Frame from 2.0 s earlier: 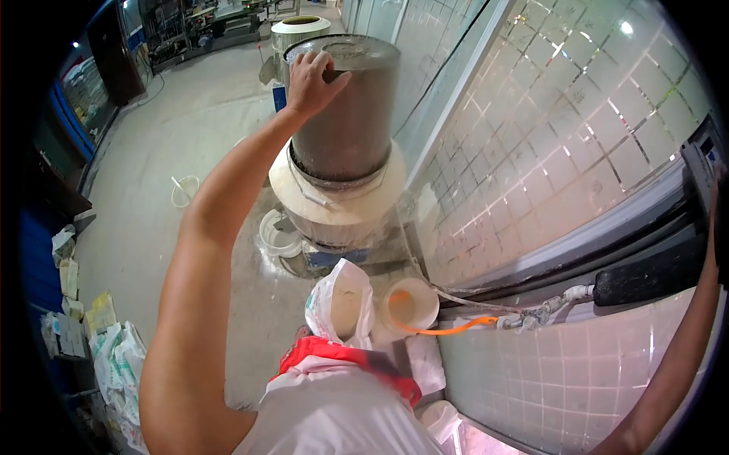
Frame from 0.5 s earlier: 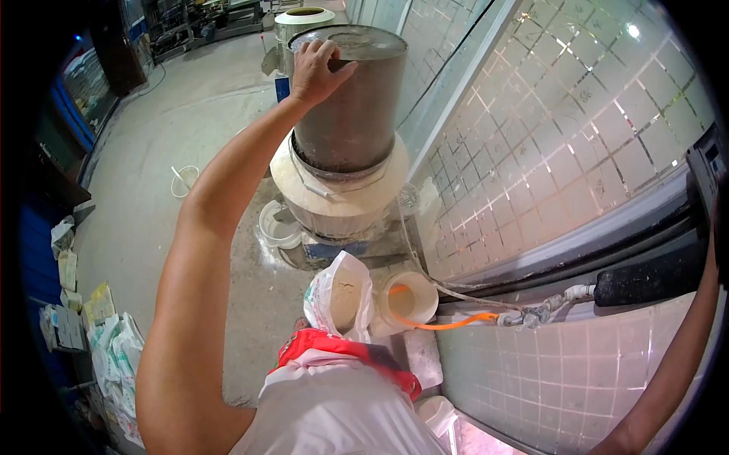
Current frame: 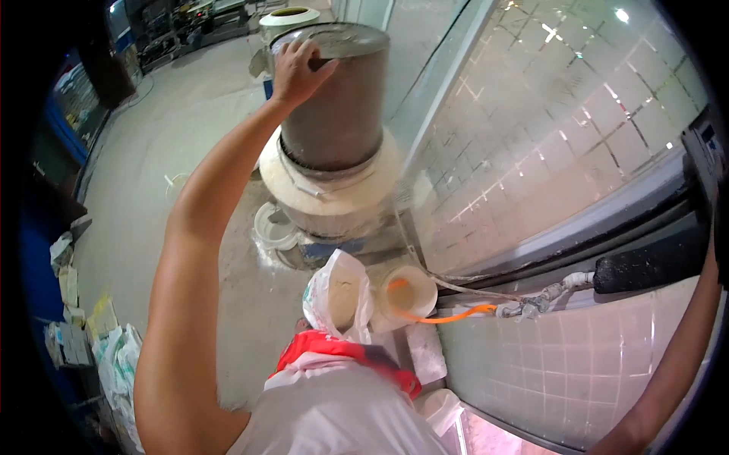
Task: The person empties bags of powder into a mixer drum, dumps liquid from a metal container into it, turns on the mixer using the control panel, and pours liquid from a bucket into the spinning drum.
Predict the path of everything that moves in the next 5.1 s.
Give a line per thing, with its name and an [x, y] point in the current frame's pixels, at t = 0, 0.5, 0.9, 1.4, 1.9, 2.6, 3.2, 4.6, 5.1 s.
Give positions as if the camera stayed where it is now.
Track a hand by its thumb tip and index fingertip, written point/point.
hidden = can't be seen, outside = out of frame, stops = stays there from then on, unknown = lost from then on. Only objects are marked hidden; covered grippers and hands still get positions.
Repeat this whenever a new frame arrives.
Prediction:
large metal bucket: [333, 98] [335, 89] [335, 84] [337, 88] [340, 92] [337, 98] [337, 101] [338, 118] [338, 118]

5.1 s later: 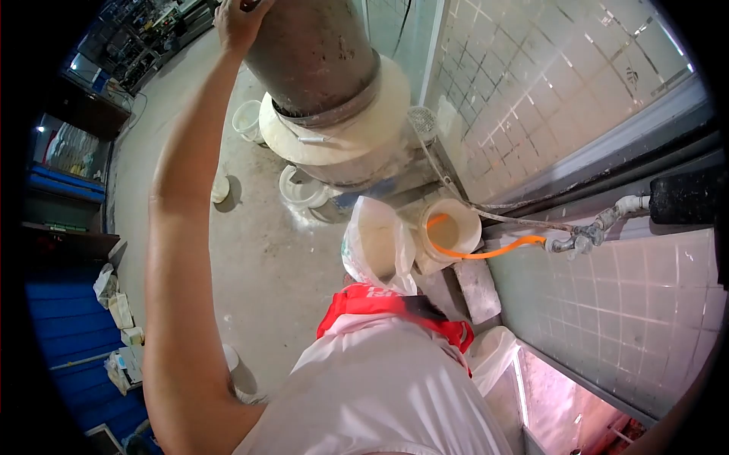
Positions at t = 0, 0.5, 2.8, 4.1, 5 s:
large metal bucket: [311, 55] [312, 56] hidden [267, 69] [263, 85]

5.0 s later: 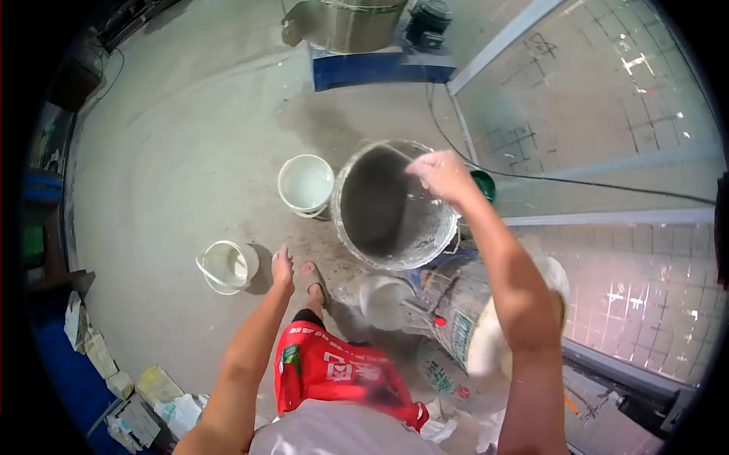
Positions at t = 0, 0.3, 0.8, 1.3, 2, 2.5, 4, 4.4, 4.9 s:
large metal bucket: [395, 206] [392, 177] [388, 150] [387, 144] [387, 144] hidden hidden hidden hidden
white plastic bucket of liquid: [306, 185] [306, 185] [306, 185] [306, 185] [358, 200] [492, 312] [544, 335] stops
left hand: [284, 249]/[288, 252] [239, 273]/[242, 276] [261, 218]/[259, 223] [287, 181]/[281, 183] [332, 181]/[331, 175] [499, 298]/[492, 288] [598, 345]/[584, 330] stops
right hand: [418, 168]/[417, 176] [400, 142]/[397, 142] [380, 128]/[381, 117] [323, 193]/[333, 196] [381, 244]/[392, 242] [493, 358]/[503, 347] [521, 361]/[517, 348] stops

